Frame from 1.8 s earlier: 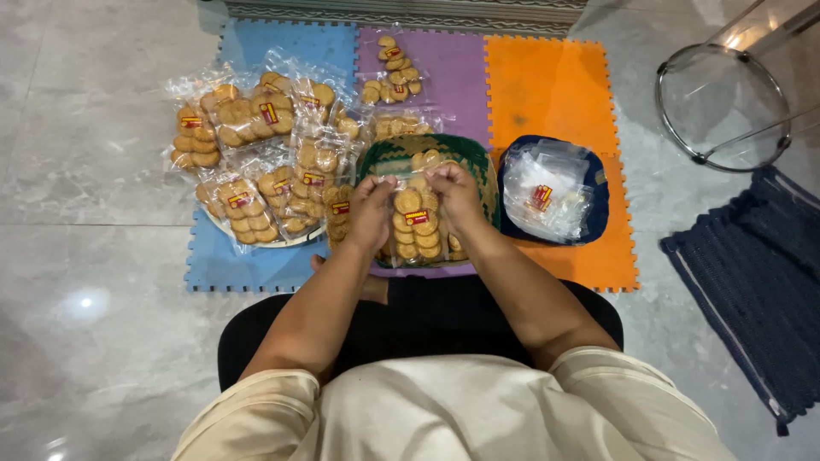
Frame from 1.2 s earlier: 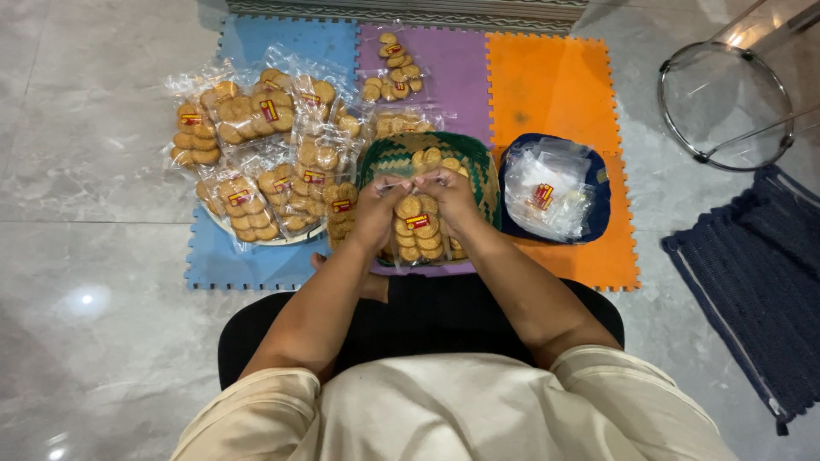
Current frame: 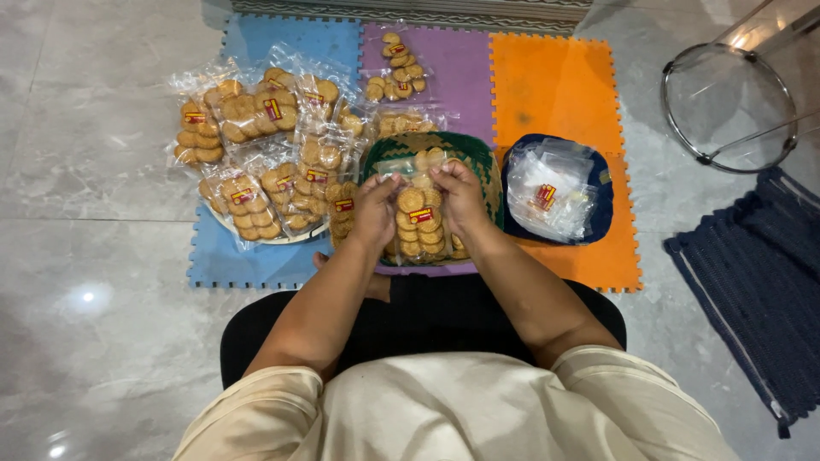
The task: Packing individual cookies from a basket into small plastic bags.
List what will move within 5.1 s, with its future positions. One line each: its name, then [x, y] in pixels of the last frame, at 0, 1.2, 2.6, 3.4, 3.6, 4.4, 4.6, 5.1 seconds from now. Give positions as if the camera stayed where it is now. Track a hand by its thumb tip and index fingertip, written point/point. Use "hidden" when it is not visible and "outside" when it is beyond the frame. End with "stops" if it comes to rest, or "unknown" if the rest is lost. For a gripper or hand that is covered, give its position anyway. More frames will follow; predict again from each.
clear plastic bag full of cookies: [419, 219] [419, 223] [408, 117] [423, 114] stops
clear plastic bag with red and yellow label: [548, 192] [548, 192] [548, 192] [548, 192] [548, 192] [552, 186] [549, 190] [577, 166]
left hand: [397, 174]/[391, 181] [403, 180]/[395, 187] [299, 136]/[301, 129] [337, 137]/[337, 127] [350, 142]/[348, 131] [360, 152]/[355, 139] [369, 158]/[364, 145] [403, 172]/[409, 169]
right hand: [431, 167]/[438, 172] [420, 175]/[431, 176] [450, 123]/[442, 110] [591, 169]/[592, 159] [568, 196]/[573, 185] [549, 206]/[567, 172] [570, 186]/[573, 177] [629, 152]/[616, 146]

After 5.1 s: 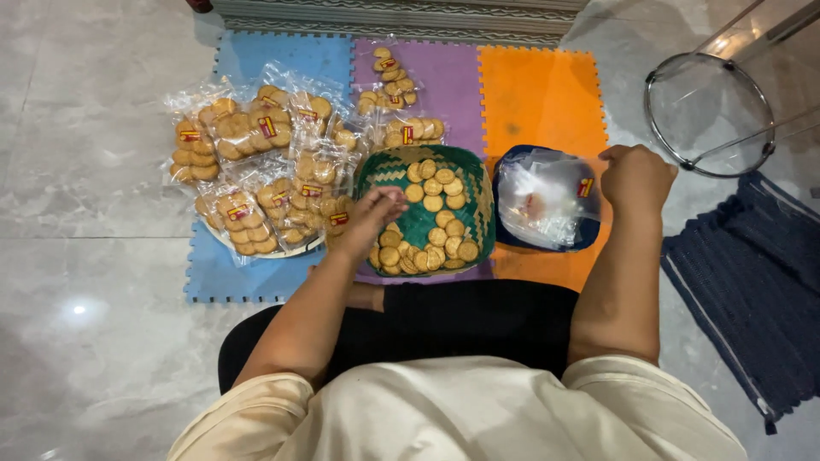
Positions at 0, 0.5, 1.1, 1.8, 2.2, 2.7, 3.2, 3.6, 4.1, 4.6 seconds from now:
clear plastic bag with red and yellow label: [564, 187] [429, 243] [413, 243] [412, 248] [397, 242] [400, 222] [378, 207] [382, 206] [392, 217] [395, 229]
left hand: [393, 192]/[399, 189] [395, 195]/[447, 214] [413, 216]/[435, 192] [365, 184]/[420, 187] [411, 231]/[426, 185] [409, 211]/[411, 188] [347, 174]/[384, 173] [345, 169]/[388, 174] [362, 175]/[406, 185] [366, 181]/[412, 195]
right hand: [618, 167]/[605, 162] [434, 215]/[416, 211] [406, 207]/[404, 156] [408, 203]/[403, 184] [423, 229]/[431, 220] [424, 224]/[432, 221] [446, 182]/[445, 169] [444, 213]/[443, 191] [425, 232]/[427, 219] [447, 171]/[451, 157]

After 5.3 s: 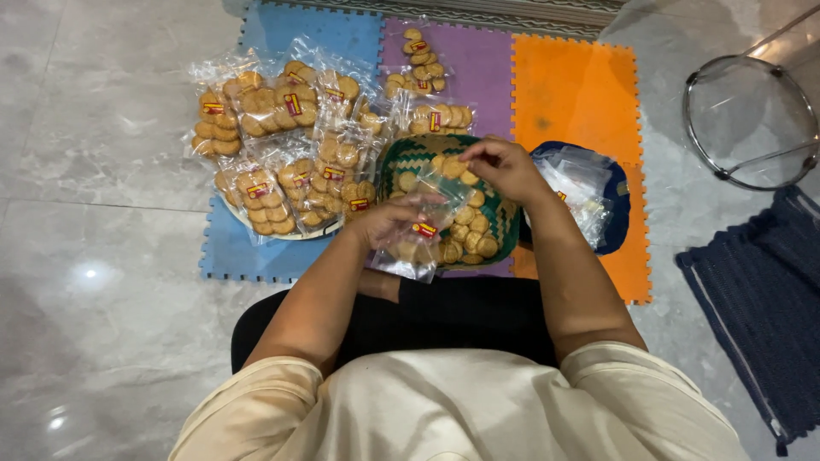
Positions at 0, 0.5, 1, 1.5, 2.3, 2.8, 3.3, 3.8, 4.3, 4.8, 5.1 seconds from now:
clear plastic bag with red and yellow label: [424, 227] [424, 224] [415, 204] [419, 215] [418, 211] [417, 213] [422, 216] [422, 209] [422, 212] stops
round golden cookie: [452, 166] [432, 191] [410, 188] [417, 196] [414, 196] [416, 194] [420, 203] [417, 202] [421, 205] [421, 209] [426, 196]
round golden cookie: hidden hidden hidden [445, 158] [431, 197] [430, 205] [432, 216] [432, 206] [435, 215] [436, 219] [436, 211]
left hand: [423, 216]/[442, 194] [427, 223]/[439, 206] [417, 212]/[430, 179] [419, 225]/[434, 185] [420, 220]/[434, 188] [413, 217]/[427, 184] [424, 221]/[430, 185] [428, 219]/[436, 175] [423, 220]/[430, 176] [416, 234]/[430, 199] [423, 224]/[430, 190]
right hand: [466, 169]/[462, 160] [450, 171]/[452, 165] [433, 218]/[435, 212] [464, 168]/[454, 148] [436, 197]/[436, 179] [440, 201]/[440, 192] [437, 213]/[440, 199] [437, 201]/[438, 192] [438, 219]/[442, 202] [441, 229]/[434, 207] [441, 213]/[445, 188]

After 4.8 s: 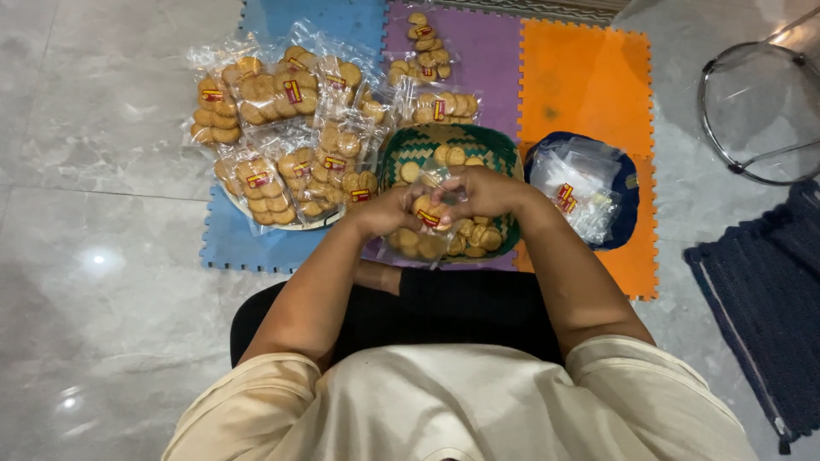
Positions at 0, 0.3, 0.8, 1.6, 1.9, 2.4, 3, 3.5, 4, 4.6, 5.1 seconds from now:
clear plastic bag with red and yellow label: [427, 218] [426, 213] [425, 212] [410, 184] [412, 190] [416, 203] [419, 208] stops
round golden cookie: [424, 207] [429, 194] [418, 202] [397, 180] [403, 187] [410, 198] [412, 204] [409, 200] [412, 199] [418, 205] hidden
round golden cookie: [439, 218] [440, 210] [438, 211] [416, 187] [421, 194] [427, 205] [427, 212] [425, 208] [426, 208] [438, 216] [433, 214]
round golden cookie: hidden hidden hidden hidden hidden [454, 152] [458, 155] [465, 152] [446, 169] [430, 188] [420, 187]
left hand: [419, 232]/[433, 197] [426, 222]/[434, 188] [425, 221]/[429, 188] [407, 187]/[409, 167] [414, 195]/[417, 173] [420, 212]/[424, 186] [423, 217]/[434, 192] [419, 215]/[430, 188] [422, 213]/[430, 183] [427, 221]/[432, 191] [426, 210]/[427, 188]
right hand: [444, 227]/[437, 205] [444, 211]/[448, 186] [442, 206]/[444, 195] [469, 208]/[457, 199] [457, 205]/[452, 196] [457, 154]/[466, 137] [461, 154]/[466, 143] [471, 153]/[471, 139] [453, 171]/[456, 155] [435, 185]/[438, 174] [447, 154]/[444, 136]

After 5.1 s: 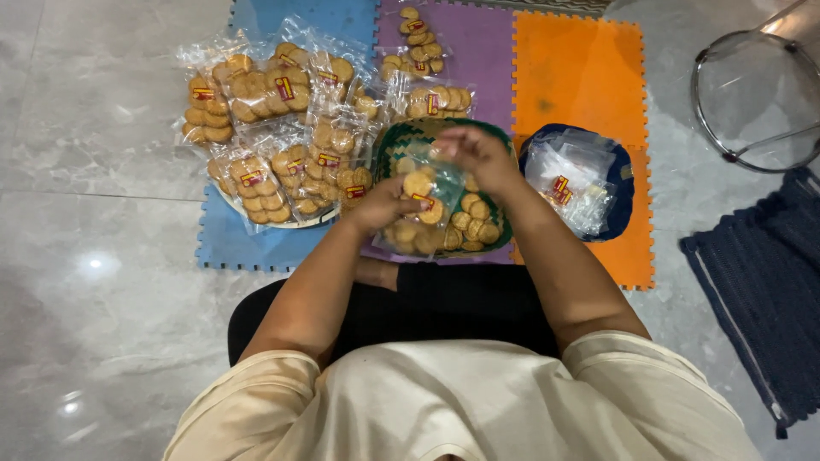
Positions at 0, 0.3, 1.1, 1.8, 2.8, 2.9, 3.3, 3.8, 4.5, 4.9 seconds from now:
round golden cookie: [430, 211] [422, 200] [421, 205] [425, 215] [422, 199] [421, 202] [420, 207] [420, 214] [422, 219] [420, 224]
round golden cookie: hidden hidden [468, 135] [458, 152] [433, 172] [448, 146] [444, 164] [440, 182] [438, 196] [436, 201]
left hand: [423, 208]/[425, 186] [417, 199]/[415, 179] [416, 208]/[417, 185] [418, 217]/[423, 192] [414, 198]/[411, 175] [419, 204]/[417, 178] [416, 211]/[419, 182] [414, 215]/[418, 191] [419, 213]/[425, 195] [423, 216]/[426, 192]
right hand: [444, 152]/[441, 133] [476, 206]/[481, 185] [476, 136]/[484, 117] [461, 153]/[461, 137] [441, 174]/[443, 168] [457, 147]/[458, 137] [450, 162]/[449, 147] [447, 180]/[446, 169] [440, 190]/[441, 183] [442, 193]/[443, 189]

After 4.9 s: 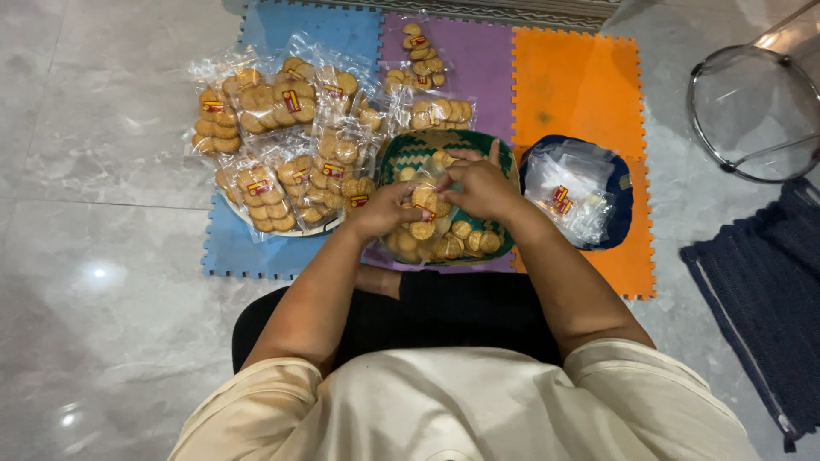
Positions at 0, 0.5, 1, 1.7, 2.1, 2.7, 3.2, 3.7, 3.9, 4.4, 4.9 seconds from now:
clear plastic bag with red and yellow label: [423, 213] [422, 211] [412, 196] [411, 192] [411, 195] [400, 183] [400, 188] [411, 202] [412, 206] stops
round golden cookie: [422, 228] [421, 229] [409, 220] [408, 215] [407, 218] [400, 207] [397, 212] [400, 227] [402, 230] stops
round golden cookie: [423, 197] [421, 200] [405, 190] [401, 183] [401, 186] [389, 174] [389, 176] [400, 194] [405, 198] stops
round golden cookie: [438, 205] [436, 206] [421, 196] [417, 189] [417, 193] [408, 180] [408, 184] [418, 203] [420, 207] [423, 214] [425, 213]
round golden cookie: hidden hidden hidden hidden hidden hidden hidden [465, 138] [452, 144] [449, 157] [426, 187]
left hand: [425, 220]/[428, 197] [431, 221]/[433, 195] [417, 205]/[417, 177] [412, 191]/[412, 167] [415, 195]/[415, 171] [403, 182]/[399, 158] [402, 190]/[400, 163] [413, 206]/[415, 181] [415, 211]/[418, 185] [418, 220]/[427, 191] [423, 218]/[424, 193]
right hand: [444, 198]/[445, 193] [443, 194]/[447, 192] [459, 154]/[454, 134] [475, 205]/[478, 184] [472, 208]/[479, 188] [423, 228]/[418, 222] [402, 232]/[403, 232] [470, 141]/[480, 126] [456, 146]/[462, 127] [454, 157]/[457, 138] [435, 197]/[434, 174]

